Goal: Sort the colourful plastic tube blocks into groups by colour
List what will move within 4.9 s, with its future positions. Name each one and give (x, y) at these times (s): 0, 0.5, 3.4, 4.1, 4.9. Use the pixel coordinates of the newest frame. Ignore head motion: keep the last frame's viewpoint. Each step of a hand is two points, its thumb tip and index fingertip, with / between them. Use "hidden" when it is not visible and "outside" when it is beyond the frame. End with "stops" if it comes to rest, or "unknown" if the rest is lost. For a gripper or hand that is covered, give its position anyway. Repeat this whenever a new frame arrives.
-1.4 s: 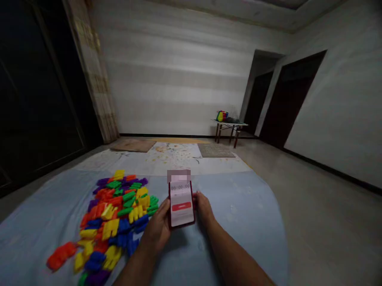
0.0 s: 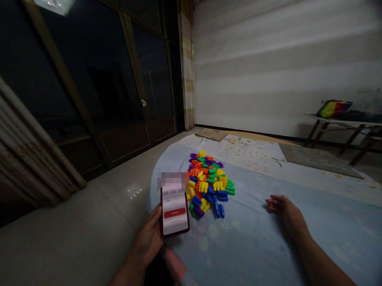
smartphone with red case: (174, 208) (166, 213) hidden hidden hidden
left hand: (165, 208)/(170, 199) (154, 213)/(160, 203) unknown
right hand: (280, 196)/(271, 197) (278, 197)/(271, 198) (270, 193)/(266, 197) (272, 189)/(264, 193) (279, 187)/(265, 191)

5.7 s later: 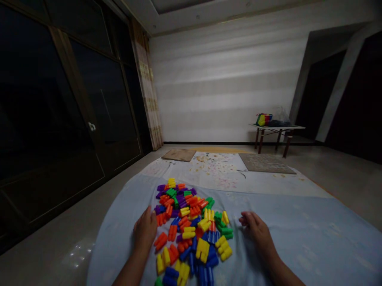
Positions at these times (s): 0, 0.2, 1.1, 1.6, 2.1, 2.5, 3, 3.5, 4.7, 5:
pile of colourful tube blocks: (190, 230) (186, 229) (202, 233) (215, 224) (222, 229) (220, 214) (228, 209) (215, 221) (221, 222) (221, 222)
left hand: (154, 213)/(153, 206) (151, 222)/(151, 214) (154, 222)/(150, 213) (153, 221)/(150, 213) (154, 222)/(150, 213) (156, 212)/(153, 208) (165, 212)/(162, 204) (164, 212)/(161, 202) (162, 207)/(158, 200) (160, 203)/(161, 198)
right hand: (244, 212)/(239, 215) (183, 208)/(180, 204) (204, 216)/(203, 208) (167, 269)/(171, 245) outside/(168, 276) (191, 249)/(188, 238) (160, 191)/(165, 181) (188, 212)/(186, 204) (227, 187)/(225, 183) (240, 189)/(242, 187)

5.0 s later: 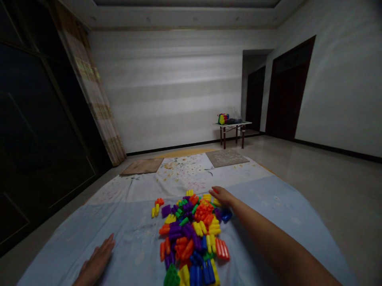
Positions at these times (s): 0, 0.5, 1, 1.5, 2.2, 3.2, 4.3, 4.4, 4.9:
pile of colourful tube blocks: (192, 233) (189, 241) (191, 252) (187, 248) (183, 231) (182, 237) (186, 236) (183, 238) (183, 238)
orange tube block: hidden hidden hidden hidden hidden hidden (226, 234) (226, 233) (217, 209)
right hand: (207, 191)/(209, 188) (211, 204)/(212, 197) outside/(210, 232) outside/(191, 266) (213, 217)/(213, 202) (209, 231)/(206, 226) (225, 220)/(225, 223) (226, 226)/(226, 218) (215, 211)/(213, 210)

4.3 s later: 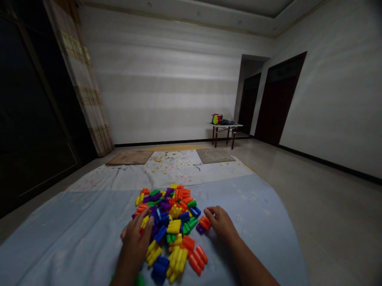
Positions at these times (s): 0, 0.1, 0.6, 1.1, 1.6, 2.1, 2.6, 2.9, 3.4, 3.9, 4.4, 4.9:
pile of colourful tube blocks: (168, 225) (165, 226) (165, 226) (158, 226) stops
orange tube block: (205, 222) (205, 222) (199, 201) (183, 202) (202, 190) (201, 186) stops
orange tube block: hidden hidden hidden hidden hidden hidden (193, 193) (202, 195) (205, 196) (205, 197) (204, 197) (214, 195)
orange tube block: hidden hidden hidden hidden hidden hidden (189, 198) (193, 198) (193, 198) (192, 195) (202, 214) (202, 214)
left hand: (151, 220)/(150, 210) (137, 219)/(137, 212) (122, 229)/(125, 226) stops
right hand: (206, 210)/(205, 214) (205, 215)/(207, 209) (198, 202)/(195, 202) (183, 203)/(181, 199) (201, 192)/(201, 186) (199, 189)/(200, 182) (192, 200)/(192, 191) (201, 199)/(203, 192) (205, 199)/(208, 196) (196, 199)/(193, 195) (202, 206)/(203, 203) (213, 200)/(211, 190)

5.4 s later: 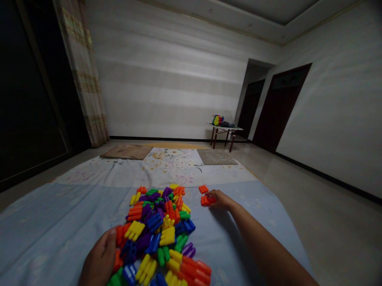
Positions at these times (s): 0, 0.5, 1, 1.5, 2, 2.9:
right hand: (211, 208)/(205, 195) (208, 193)/(205, 185) (203, 192)/(202, 189) (210, 205)/(212, 197) (223, 207)/(226, 199) outside/(192, 260)

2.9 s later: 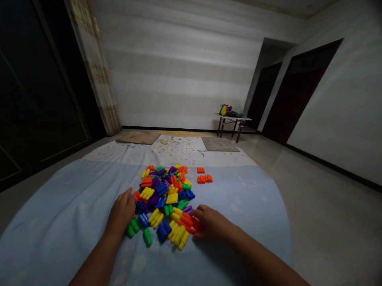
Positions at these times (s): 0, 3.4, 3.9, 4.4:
right hand: (195, 240)/(189, 216) (214, 175)/(213, 173) (213, 174)/(211, 172) (211, 173)/(210, 170)

